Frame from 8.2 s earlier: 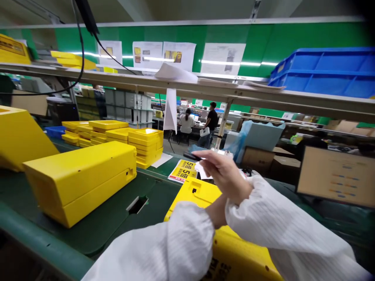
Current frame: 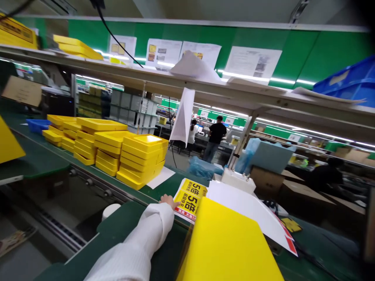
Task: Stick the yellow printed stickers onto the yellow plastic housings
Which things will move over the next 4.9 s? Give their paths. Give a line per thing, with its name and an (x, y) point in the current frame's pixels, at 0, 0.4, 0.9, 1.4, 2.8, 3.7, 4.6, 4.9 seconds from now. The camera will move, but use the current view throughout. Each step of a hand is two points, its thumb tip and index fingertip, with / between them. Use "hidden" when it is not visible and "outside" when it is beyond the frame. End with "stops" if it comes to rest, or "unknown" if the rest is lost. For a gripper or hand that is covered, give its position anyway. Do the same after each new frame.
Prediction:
sticker backing sheet with red strip: (190, 198) (187, 195) (233, 265) hidden hidden hidden hidden hidden
yellow printed sticker: (188, 203) (185, 198) (254, 269) hidden hidden hidden (314, 249) (293, 236)
yellow printed sticker: (193, 189) (191, 185) (156, 155) outside hidden (113, 262) stops
left hand: (179, 198)/(176, 197) (173, 184)/(173, 185) unknown

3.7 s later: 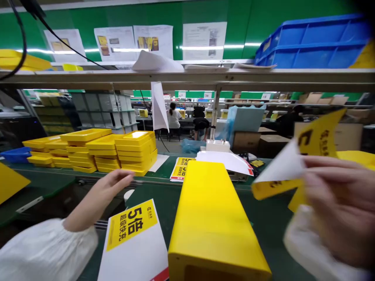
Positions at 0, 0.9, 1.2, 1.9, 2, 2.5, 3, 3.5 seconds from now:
yellow printed sticker: (305, 155) (216, 154) (213, 154) (213, 164) (215, 163) (211, 182) stops
left hand: (136, 181)/(136, 178) (194, 173)/(191, 167) (194, 171)/(184, 171) (195, 177)/(189, 183) (195, 176)/(188, 181) (197, 189)/(188, 194) stops
right hand: (294, 176)/(288, 176) (235, 178)/(238, 177) (235, 180)/(238, 175) (231, 182)/(239, 191) (233, 181)/(238, 187) (229, 193)/(240, 199) (231, 194)/(243, 201) (231, 194)/(242, 203)

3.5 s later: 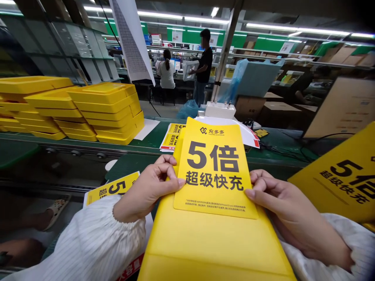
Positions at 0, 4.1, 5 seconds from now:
sticker backing sheet with red strip: (120, 215) (102, 263) hidden
yellow printed sticker: (112, 191) (100, 225) hidden
left hand: (188, 180)/(171, 186) outside unknown
right hand: (246, 189)/(260, 201) outside unknown

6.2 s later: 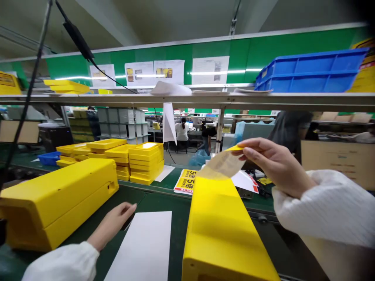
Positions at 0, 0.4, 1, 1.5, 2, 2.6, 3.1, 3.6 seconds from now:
yellow printed sticker: (221, 162) (215, 168) (225, 169) (223, 186) (221, 191) stops
left hand: (141, 206)/(136, 213) (202, 181)/(205, 172) (208, 184)/(198, 184) (208, 196)/(198, 199) (209, 200)/(199, 203) stops
right hand: (242, 148)/(237, 146) (252, 189)/(240, 180) (241, 191)/(245, 196) (242, 205)/(247, 214) (240, 207)/(251, 217) stops

